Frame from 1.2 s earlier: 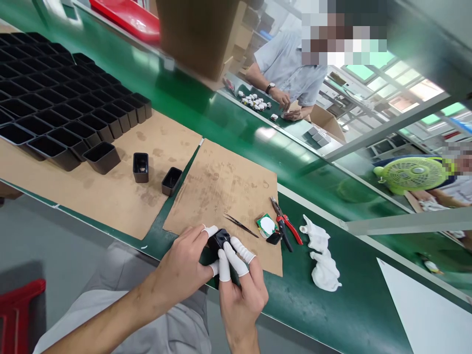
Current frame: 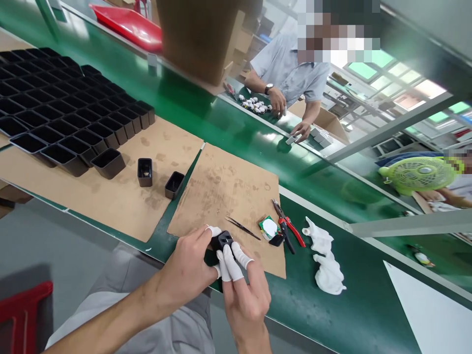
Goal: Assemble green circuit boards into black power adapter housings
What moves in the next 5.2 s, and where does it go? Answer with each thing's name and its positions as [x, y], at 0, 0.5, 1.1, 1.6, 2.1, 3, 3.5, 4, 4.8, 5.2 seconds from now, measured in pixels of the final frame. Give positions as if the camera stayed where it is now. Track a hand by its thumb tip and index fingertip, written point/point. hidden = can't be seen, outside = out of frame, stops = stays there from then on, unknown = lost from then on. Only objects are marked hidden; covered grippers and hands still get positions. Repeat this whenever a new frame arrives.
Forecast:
black power adapter housing: [218, 247] [217, 248] [219, 246] [258, 258] [237, 245] [238, 243] [232, 236] [233, 237] [228, 233] [228, 232]
left hand: [206, 262]/[220, 247] [206, 261]/[220, 246] [210, 257]/[222, 239] [198, 248]/[193, 227] [202, 249]/[200, 231] [205, 247]/[203, 232] [205, 246]/[204, 232] [205, 246]/[206, 233] [207, 244]/[206, 235] [207, 247]/[207, 237]
right hand: [230, 263]/[223, 248] [229, 265]/[227, 250] [229, 259]/[226, 246] [267, 260]/[255, 242] [239, 258]/[233, 246] [246, 260]/[246, 240] [238, 249]/[232, 236] [236, 246]/[232, 235] [236, 242]/[230, 236] [232, 239]/[228, 232]

